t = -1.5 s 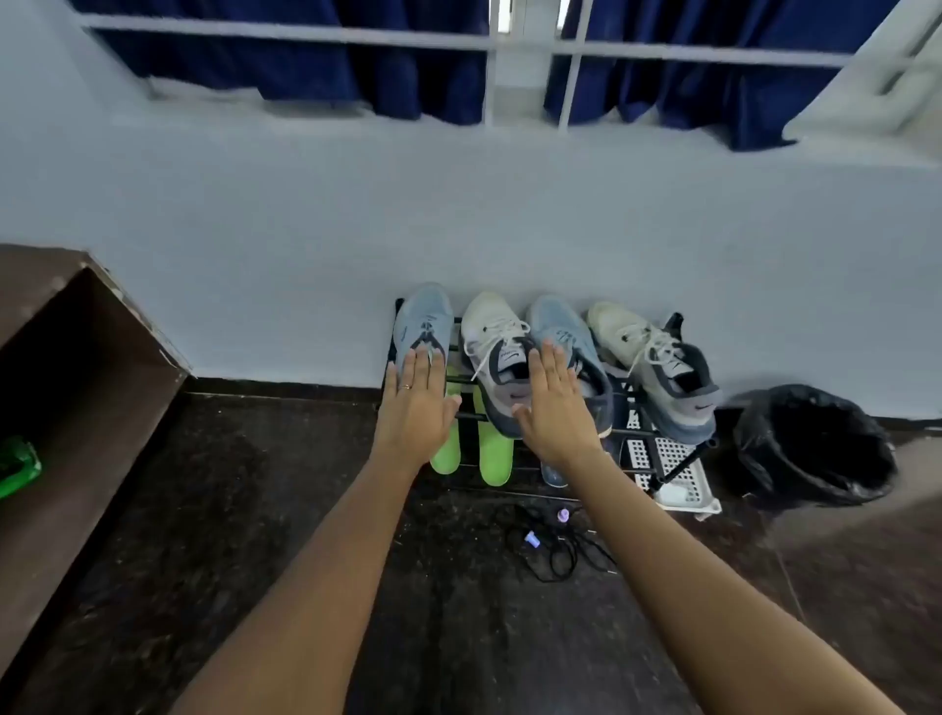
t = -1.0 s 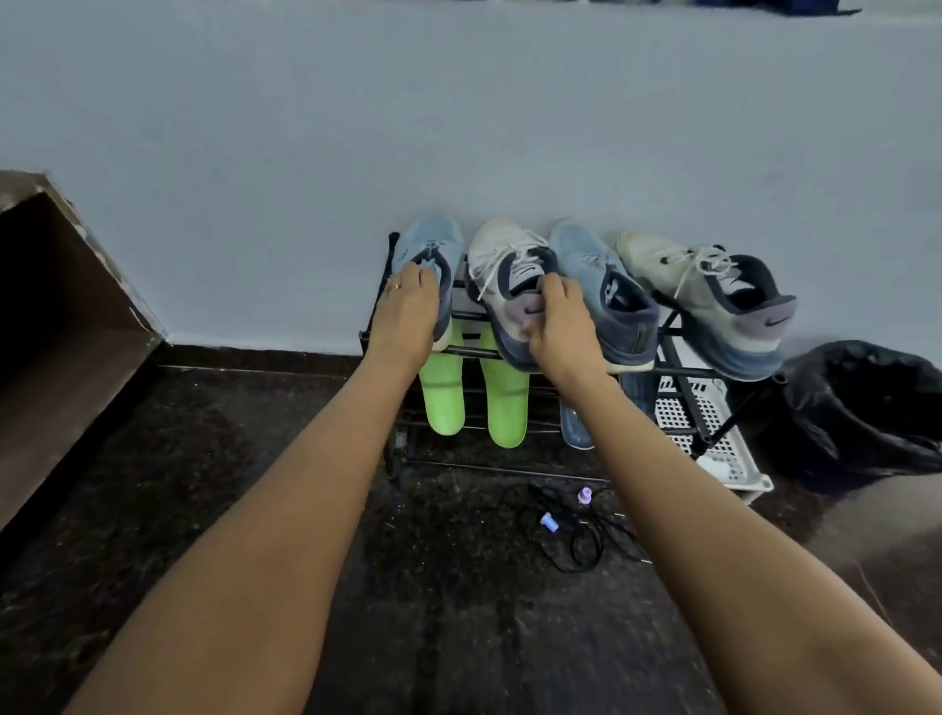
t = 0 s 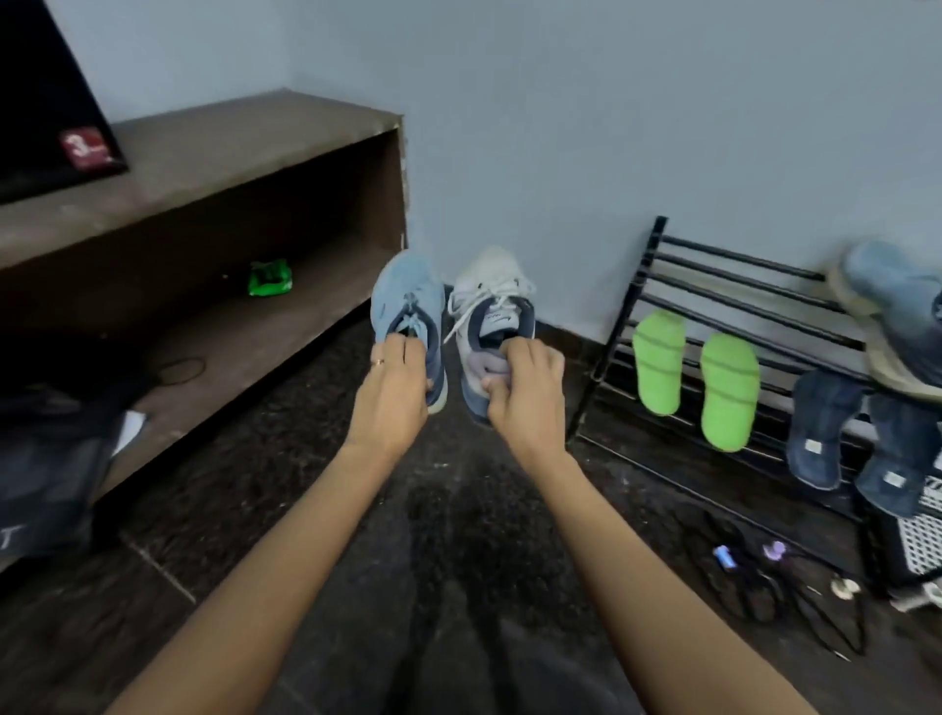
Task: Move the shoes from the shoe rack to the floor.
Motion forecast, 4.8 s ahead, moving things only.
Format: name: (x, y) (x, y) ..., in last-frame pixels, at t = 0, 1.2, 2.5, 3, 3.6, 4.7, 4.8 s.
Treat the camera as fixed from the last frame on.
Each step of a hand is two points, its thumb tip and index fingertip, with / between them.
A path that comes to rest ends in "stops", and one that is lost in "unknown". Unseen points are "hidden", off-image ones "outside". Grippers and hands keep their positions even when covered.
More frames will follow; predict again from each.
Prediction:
light blue sneaker: (408, 317) (341, 521) stops
white and grey sneaker: (492, 324) (407, 514) hidden (396, 505) stops
light blue sneaker: (898, 310) hidden (901, 301) (878, 287) (632, 381) (460, 501) (459, 500)
white and grey sneaker: hidden hidden outside outside (742, 367) (519, 509) (518, 507)
left hand: (420, 388)/(412, 368) (411, 497)/(394, 474) outside (934, 373)/(938, 345) (658, 476)/(661, 452) (476, 558)/(470, 537) (474, 559)/(467, 535)
right hand: (499, 379)/(502, 357) (435, 519)/(433, 502) outside outside (728, 477)/(771, 460) (519, 563)/(532, 546) (513, 565)/(528, 547)

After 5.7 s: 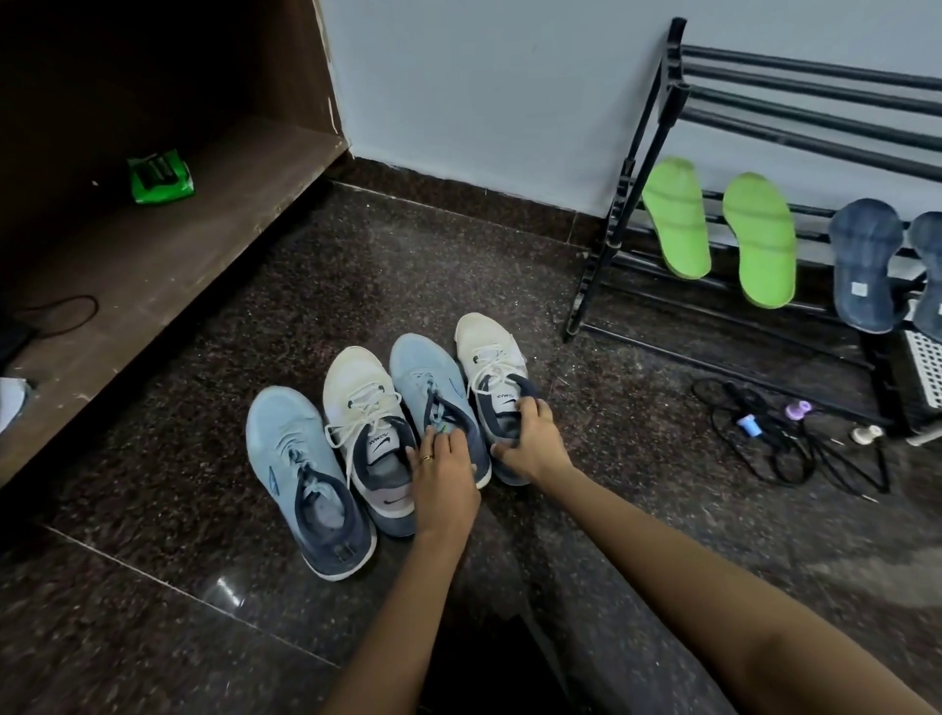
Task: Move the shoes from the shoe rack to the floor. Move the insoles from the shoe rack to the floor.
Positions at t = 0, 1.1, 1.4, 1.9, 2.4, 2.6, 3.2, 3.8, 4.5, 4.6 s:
green insole: (677, 218) (677, 218) (679, 220) (672, 251) (603, 368) (581, 397) (580, 410) (587, 413) stops
green insole: (761, 239) (761, 239) (841, 235) (818, 275) (725, 381) (683, 410) (643, 430) stops
dark blue insole: (864, 265) (864, 265) (864, 265) (864, 265) (864, 265) (864, 265) (864, 265) (883, 267) (867, 331) (855, 370)
dark blue insole: (929, 276) (929, 276) (929, 276) (929, 276) (929, 276) (929, 276) (929, 276) outside outside (936, 410)
left hand: (468, 468)/(457, 439) (682, 300)/(667, 327) (690, 267)/(682, 292) (674, 322)/(679, 319) (594, 457)/(608, 452) (575, 477)/(591, 474) (600, 472)/(609, 497) (848, 323)/(830, 340) (850, 398)/(841, 361) (837, 444)/(823, 398)
right hand: (491, 448)/(517, 405) (773, 297)/(776, 318) (766, 300)/(755, 313) (752, 366)/(754, 366) (700, 487)/(701, 484) (686, 500)/(686, 498) (696, 501)/(702, 525) outside/(929, 371) (937, 446)/outside (921, 503)/(940, 451)

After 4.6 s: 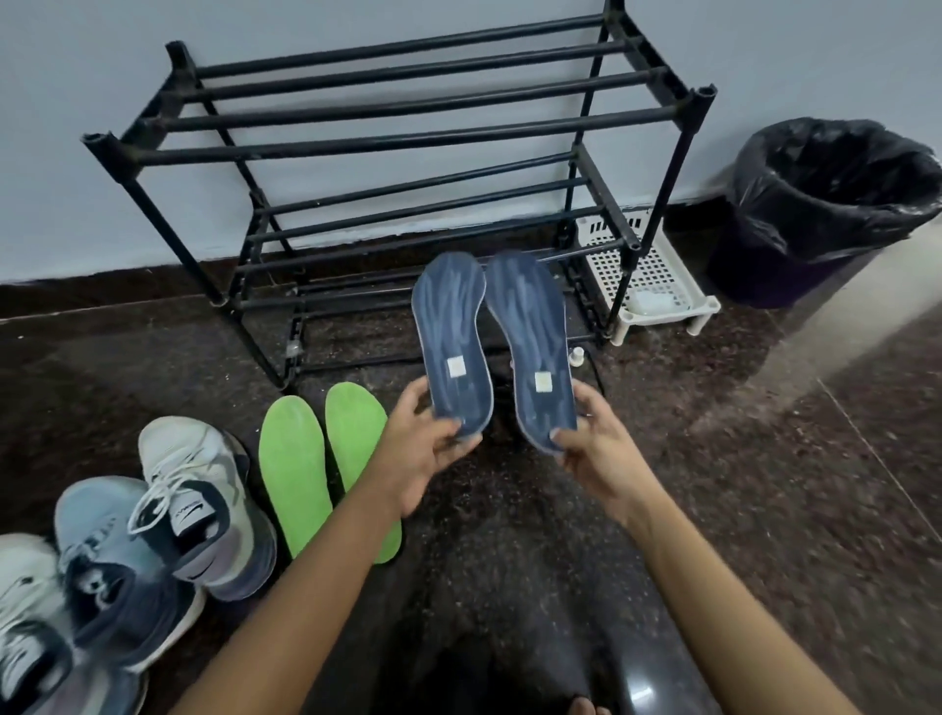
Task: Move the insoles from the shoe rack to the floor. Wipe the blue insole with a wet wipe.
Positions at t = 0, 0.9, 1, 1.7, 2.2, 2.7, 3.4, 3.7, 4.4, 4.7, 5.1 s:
dark blue insole: (452, 343) (429, 493) (433, 489) stops
dark blue insole: (533, 348) (496, 472) (497, 471) (508, 468) stops
white plastic basket tray: (645, 273) (645, 273) (645, 273) (645, 273) (645, 273) (653, 292) (683, 403) stops
white wet wipe: hidden hidden hidden hidden hidden hidden hidden hidden (707, 424) (637, 444) (512, 516)
left hand: (464, 422)/(448, 378) (439, 576)/(423, 533) (444, 572)/(430, 538) (448, 526)/(427, 503) (524, 436)/(512, 414) (528, 448)/(520, 426) (526, 480)/(519, 458) (527, 480)/(519, 458) (522, 474)/(515, 453) (499, 463)/(487, 445) (471, 439)/(459, 424)
right hand: (548, 441)/(550, 383) (516, 555)/(517, 508) (518, 550)/(521, 517) (606, 465)/(621, 445) (628, 368)/(639, 317) (651, 366)/(652, 341) (694, 440)/(690, 445) (695, 445)/(689, 455) (719, 430)/(716, 442) (639, 435)/(635, 429) (508, 510)/(520, 523)

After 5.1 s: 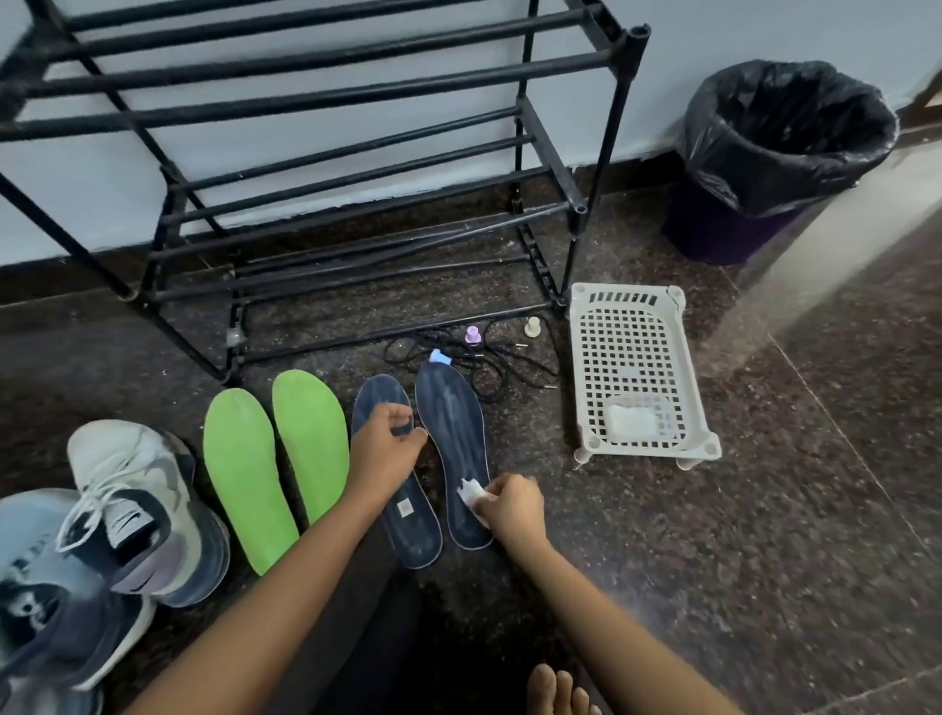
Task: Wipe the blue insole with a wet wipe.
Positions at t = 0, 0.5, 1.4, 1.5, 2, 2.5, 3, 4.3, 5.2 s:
dark blue insole: (456, 450) (453, 449) (259, 129) outside hidden hidden hidden hidden hidden
white wet wipe: (473, 495) (463, 503) (305, 230) (226, 159) hidden hidden hidden hidden hidden
left hand: (422, 424)/(409, 409) (386, 402)/(375, 386) (116, 126)/(333, 197) outside/(300, 61) unknown
right hand: (467, 490)/(481, 501) (469, 507)/(485, 496) (308, 266)/(330, 265) (229, 211)/(264, 200) unknown

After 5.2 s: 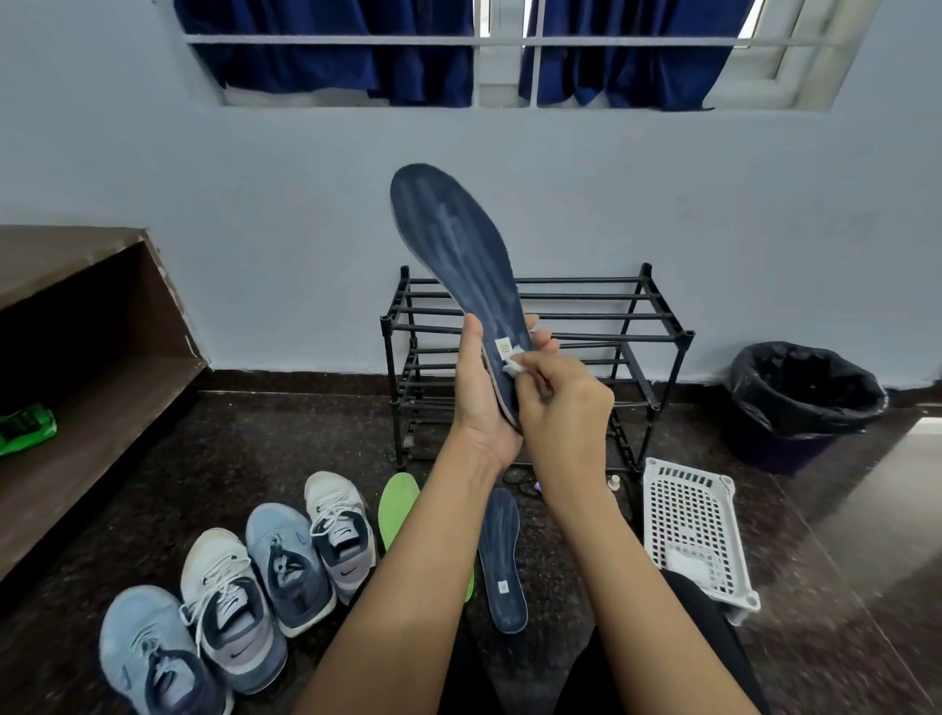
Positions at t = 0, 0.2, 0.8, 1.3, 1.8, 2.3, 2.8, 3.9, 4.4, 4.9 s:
dark blue insole: (474, 280) (452, 297) (436, 304) (458, 297) (467, 297) (473, 310) (482, 309) (465, 309) (455, 310) (455, 303)
white wet wipe: (514, 363) (508, 385) (499, 410) (496, 388) (504, 370) (505, 369) (507, 379) (486, 395) (477, 396) (477, 391)
left hand: (476, 311)/(539, 327) (457, 311)/(517, 321) (437, 307)/(493, 316) (457, 314)/(519, 335) (468, 320)/(532, 340) (465, 319)/(532, 339) (472, 320)/(536, 346) (459, 324)/(528, 344) (445, 322)/(517, 342) (458, 322)/(517, 347)
right hand: (525, 377)/(516, 360) (519, 393)/(504, 381) (502, 411)/(493, 403) (504, 394)/(495, 383) (516, 381)/(508, 366) (514, 379)/(506, 365) (514, 387)/(511, 374) (499, 403)/(487, 389) (488, 407)/(478, 392) (483, 399)/(475, 381)

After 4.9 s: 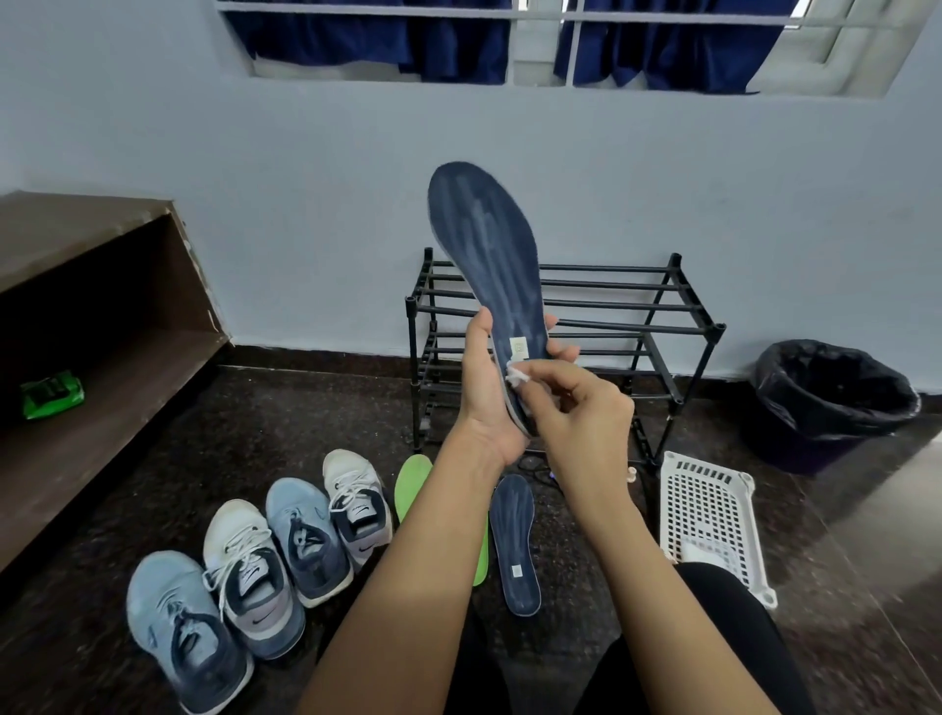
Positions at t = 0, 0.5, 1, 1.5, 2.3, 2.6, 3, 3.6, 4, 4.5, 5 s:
dark blue insole: (496, 283) (486, 289) (482, 288) (490, 300) (483, 314) (495, 306) (485, 312) (487, 316) (498, 316) (497, 313) (495, 308)
white wet wipe: (517, 373) (515, 379) (513, 381) (515, 367) (503, 402) (515, 365) (508, 395) (505, 395) (508, 396) (507, 371) (515, 358)
left hand: (498, 303)/(557, 331) (492, 299)/(549, 324) (518, 310)/(547, 330) (518, 315)/(558, 332) (491, 309)/(536, 320) (512, 312)/(556, 330) (494, 304)/(537, 317) (491, 306)/(538, 321) (503, 308)/(552, 328) (505, 314)/(553, 331) (511, 313)/(555, 332)
right hand: (522, 381)/(515, 363) (521, 385)/(516, 374) (517, 388)/(507, 372) (520, 378)/(512, 362) (505, 403)/(497, 395) (522, 371)/(516, 353) (508, 396)/(503, 388) (508, 395)/(500, 389) (512, 400)/(504, 393) (518, 378)/(508, 364) (527, 369)/(519, 351)

